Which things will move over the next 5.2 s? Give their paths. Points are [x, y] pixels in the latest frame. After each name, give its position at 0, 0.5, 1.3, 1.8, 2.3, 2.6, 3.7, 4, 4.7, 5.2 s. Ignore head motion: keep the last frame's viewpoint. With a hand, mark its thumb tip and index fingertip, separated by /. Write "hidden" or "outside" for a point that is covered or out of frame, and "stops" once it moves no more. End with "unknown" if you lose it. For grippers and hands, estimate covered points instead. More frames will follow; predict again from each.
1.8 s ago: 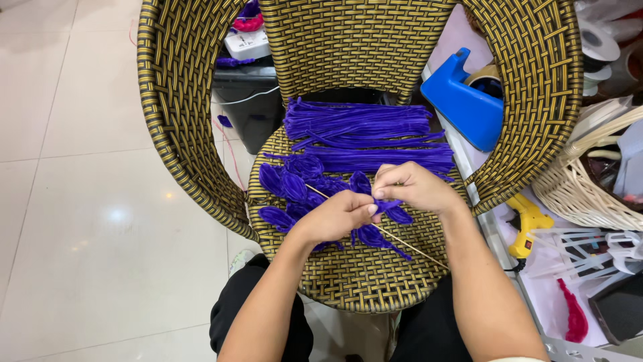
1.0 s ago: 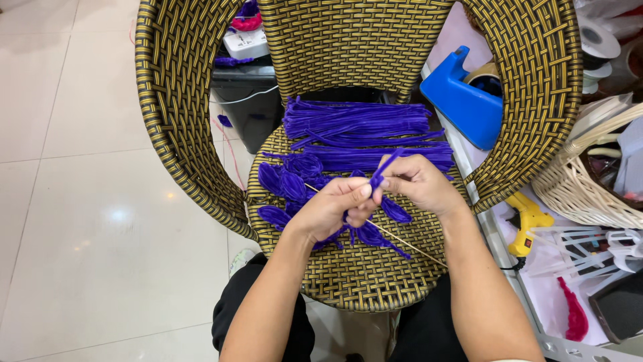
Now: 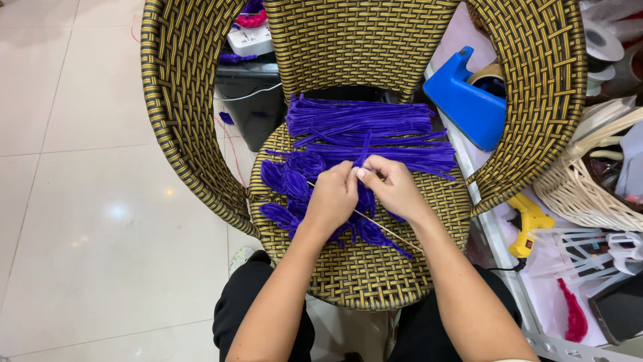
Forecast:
purple pipe-cleaner petal: [358, 167] [361, 171] [384, 174] [384, 169] [378, 171] [381, 174] [374, 171] [377, 173] stops
left hand: [355, 170]/[357, 176] [361, 167]/[363, 184] [385, 175]/[380, 193] [379, 177]/[378, 189] [377, 176]/[377, 172] [379, 178]/[379, 170] [374, 172]/[381, 174] [374, 172]/[382, 177] [373, 167]/[378, 188] [378, 170]/[380, 191]
right hand: [360, 172]/[364, 183] [371, 168]/[367, 183] [376, 169]/[380, 188] [383, 164]/[380, 180] [374, 164]/[382, 182] [377, 168]/[378, 179] [382, 158]/[380, 188] [384, 159]/[384, 188] [380, 168]/[374, 172] [380, 170]/[384, 172]

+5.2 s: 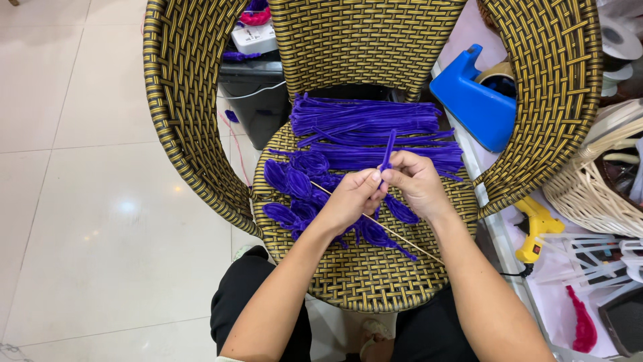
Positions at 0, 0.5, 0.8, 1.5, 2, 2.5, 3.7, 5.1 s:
left hand: [381, 170]/[383, 191] [380, 170]/[386, 185] [383, 173]/[389, 190] [378, 171]/[382, 189] [382, 173]/[383, 191] [384, 176]/[384, 195] [384, 174]/[388, 193] [370, 162]/[373, 159]
right hand: [383, 171]/[387, 172] [396, 155]/[384, 166] [393, 162]/[381, 164] [378, 167]/[382, 176] [390, 166]/[381, 167] [388, 181]/[387, 175] [390, 167]/[384, 172] [393, 156]/[391, 147]

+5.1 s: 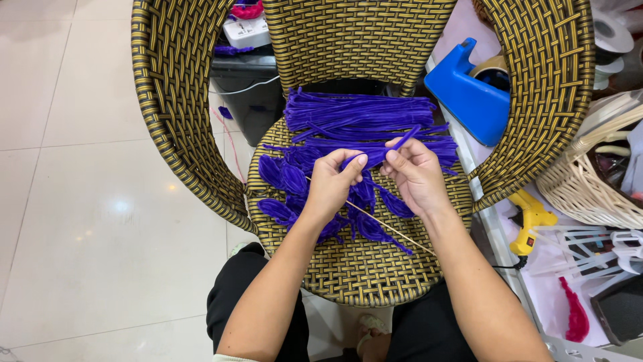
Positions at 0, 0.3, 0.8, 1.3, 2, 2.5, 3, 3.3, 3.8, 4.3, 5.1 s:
purple pipe-cleaner petal: [371, 158] [370, 157] [373, 162] [374, 165] [374, 165] [369, 155] [360, 163] [361, 170] [363, 170] [369, 169] [366, 162]
left hand: [364, 157]/[367, 154] [363, 156]/[364, 153] [367, 159]/[368, 158] [369, 160]/[372, 162] [368, 160]/[372, 161] [362, 155]/[355, 150] [365, 158]/[357, 152] [355, 148]/[360, 159] [360, 155]/[362, 156] [360, 149]/[365, 141] [371, 170]/[368, 149]
right hand: [388, 151]/[386, 142] [381, 156]/[379, 147] [387, 158]/[380, 169] [388, 155]/[392, 184] [387, 156]/[392, 182] [405, 139]/[410, 131] [370, 173]/[368, 164] [367, 184]/[365, 178] [366, 182]/[364, 176] [366, 171]/[358, 165] [371, 172]/[372, 163]

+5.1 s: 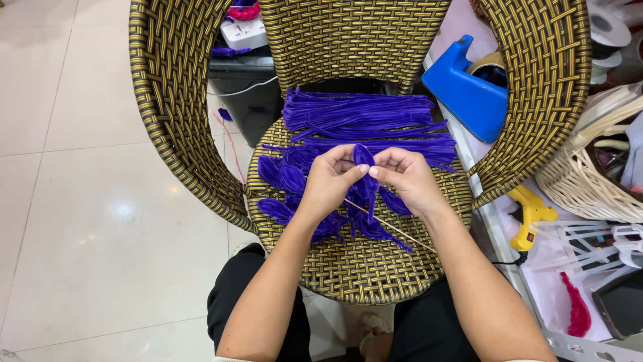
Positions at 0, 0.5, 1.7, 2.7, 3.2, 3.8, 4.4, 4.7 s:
purple pipe-cleaner petal: [364, 161] [359, 158] [372, 154] [377, 170] [380, 176] [370, 163] stops
left hand: [369, 168]/[366, 148] [358, 163]/[356, 146] [365, 170]/[363, 154] [374, 188]/[372, 176] [380, 197]/[376, 187] [376, 180]/[363, 175] [367, 171]/[367, 146] [365, 167]/[370, 163]
right hand: [369, 171]/[370, 162] [366, 167]/[367, 165] [366, 158]/[369, 151] [382, 151]/[378, 158] [379, 153]/[382, 165] [380, 157]/[378, 163] [377, 152]/[371, 155] [368, 161]/[368, 158]

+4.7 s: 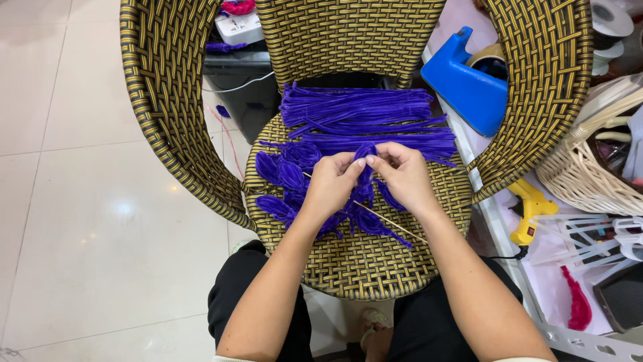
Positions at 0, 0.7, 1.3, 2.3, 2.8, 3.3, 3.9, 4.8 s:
purple pipe-cleaner petal: [365, 156] [363, 157] [364, 158] [349, 161] [348, 166] [345, 163] [346, 159] [360, 164]
left hand: [363, 163]/[368, 159] [356, 160]/[360, 155] [366, 162]/[362, 155] [347, 143]/[351, 141] [351, 153]/[348, 149] [343, 144]/[333, 148] [348, 156]/[344, 156] [352, 159]/[360, 144]
right hand: [366, 157]/[366, 153] [367, 164]/[362, 160] [367, 164]/[365, 170] [353, 175]/[346, 178] [349, 181]/[349, 187] [346, 180]/[345, 186] [350, 170]/[346, 177] [350, 169]/[350, 165]

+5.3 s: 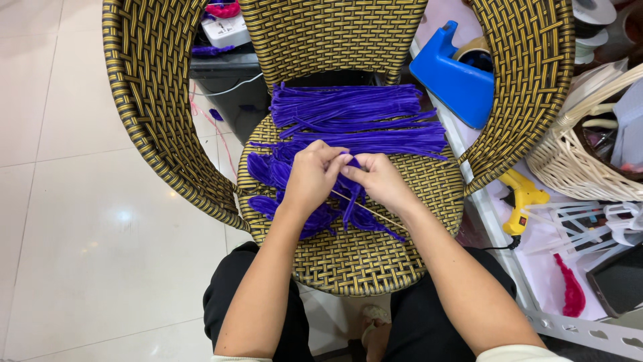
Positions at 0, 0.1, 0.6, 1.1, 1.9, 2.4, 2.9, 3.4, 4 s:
purple pipe-cleaner petal: [350, 169] [347, 171] [342, 169] [328, 174] [271, 189] hidden hidden hidden hidden
left hand: [344, 158]/[349, 149] [343, 154]/[344, 150] [348, 156]/[339, 152] [335, 158]/[329, 157] [275, 193]/[269, 185] [284, 191]/[295, 184] [321, 172]/[328, 170] [339, 156]/[342, 152] [344, 152]/[341, 148]
right hand: [344, 170]/[344, 175] [339, 170]/[337, 174] [341, 178]/[340, 185] [333, 190]/[340, 199] [307, 211]/[329, 214] [382, 147]/[377, 133] [379, 150]/[379, 148] [372, 160]/[371, 153] [370, 155]/[366, 152]

